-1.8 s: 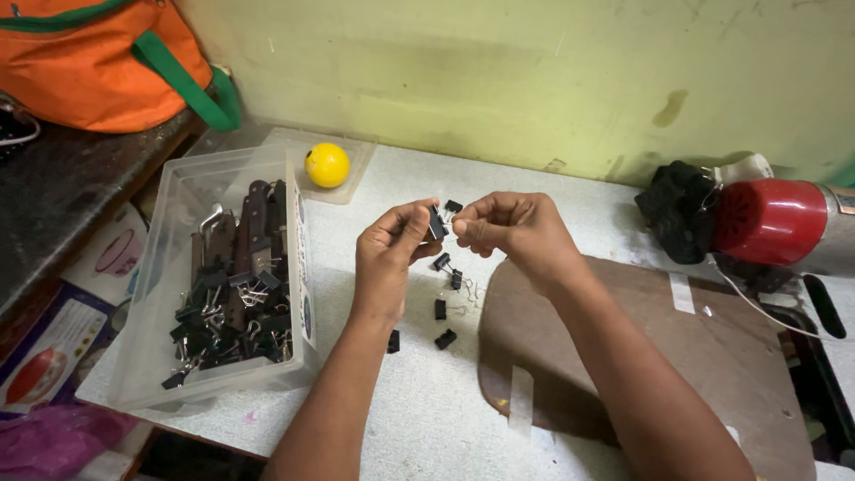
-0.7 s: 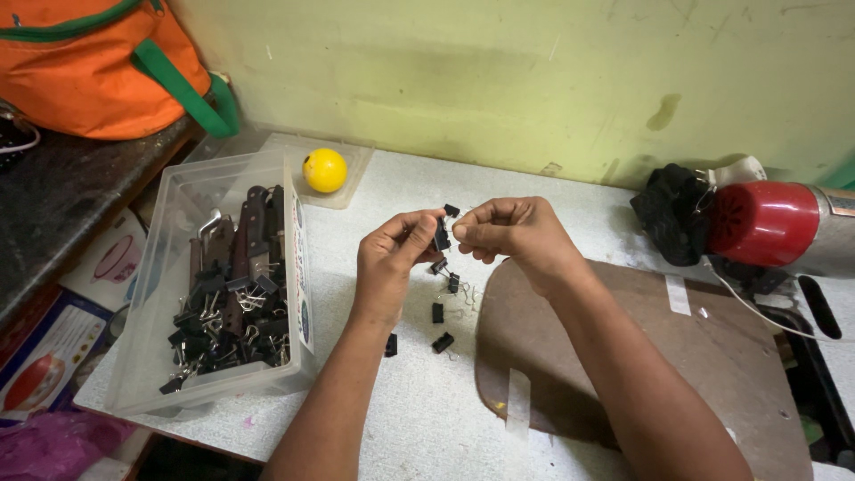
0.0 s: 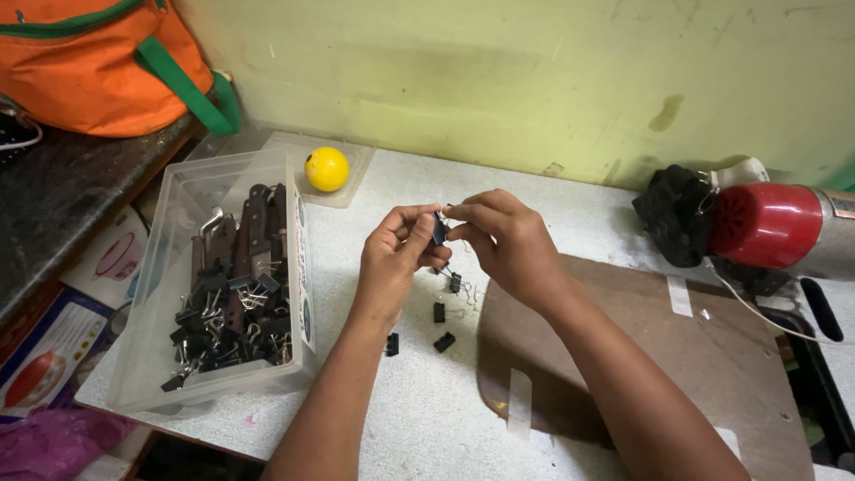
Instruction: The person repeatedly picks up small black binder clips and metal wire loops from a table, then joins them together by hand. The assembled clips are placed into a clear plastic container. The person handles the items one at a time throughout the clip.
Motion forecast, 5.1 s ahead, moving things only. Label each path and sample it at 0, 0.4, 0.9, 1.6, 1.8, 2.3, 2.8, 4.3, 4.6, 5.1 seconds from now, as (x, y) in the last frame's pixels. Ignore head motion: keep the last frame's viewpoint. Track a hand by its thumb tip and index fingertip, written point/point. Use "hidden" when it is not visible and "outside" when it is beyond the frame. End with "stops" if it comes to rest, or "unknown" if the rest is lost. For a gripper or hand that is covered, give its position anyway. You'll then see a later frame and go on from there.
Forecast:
left hand: (426, 217)/(438, 213) (431, 219)/(438, 211) (438, 222)/(444, 216) (436, 220)/(440, 212) (444, 230)/(445, 216) (427, 221)/(441, 217) (436, 226)/(446, 222) stops
right hand: (457, 229)/(449, 210) (460, 228)/(447, 210) (471, 224)/(453, 213) (470, 221)/(453, 214) (462, 226)/(468, 215) (461, 233)/(462, 232) (461, 233)/(463, 231) (455, 234)/(447, 222) (452, 233)/(447, 223) (455, 238)/(456, 224)

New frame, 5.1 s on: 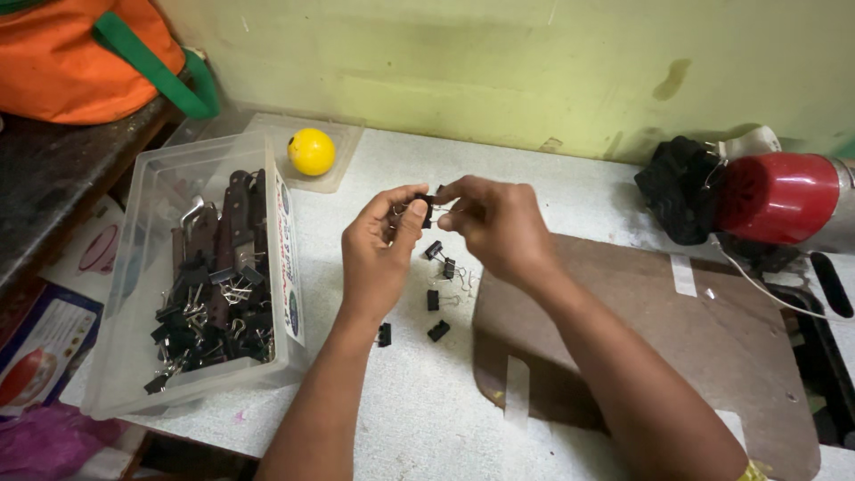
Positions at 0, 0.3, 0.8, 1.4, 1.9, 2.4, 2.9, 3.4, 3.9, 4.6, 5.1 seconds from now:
small black binder clip: (423, 210) (421, 210) (409, 205) (421, 213) (421, 215) (421, 213) (422, 214) (420, 211) (414, 207) (427, 219) (408, 217)
left hand: (423, 206)/(425, 189) (418, 204)/(423, 191) (408, 198)/(411, 187) (419, 208)/(421, 199) (423, 209)/(424, 200) (422, 209)/(420, 199) (422, 210)/(423, 203) (428, 216)/(423, 203) (401, 202)/(412, 182) (433, 230)/(428, 211) (416, 224)/(399, 200)
right hand: (447, 220)/(447, 204) (442, 210)/(447, 210) (433, 205)/(432, 194) (446, 215)/(435, 202) (449, 216)/(434, 208) (449, 217)/(435, 202) (454, 215)/(440, 210) (459, 218)/(439, 205) (432, 225)/(422, 202) (434, 230)/(431, 210) (422, 231)/(426, 218)

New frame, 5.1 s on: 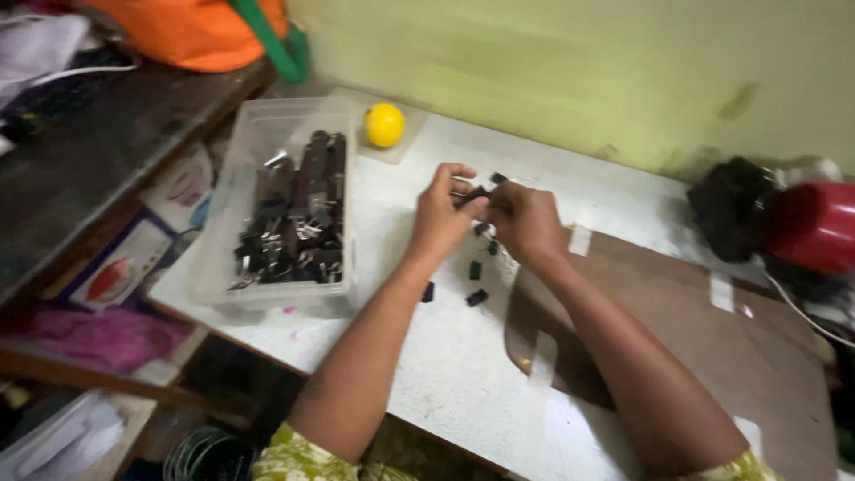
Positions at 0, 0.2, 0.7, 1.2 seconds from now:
small black binder clip: (474, 195) (467, 195) (319, 200) hidden
left hand: (480, 203)/(469, 179) (472, 200)/(472, 177) (333, 211)/(328, 185) (330, 246)/(312, 259)
right hand: (485, 209)/(490, 199) (480, 214)/(488, 205) (434, 248)/(442, 240) (430, 254)/(437, 245)

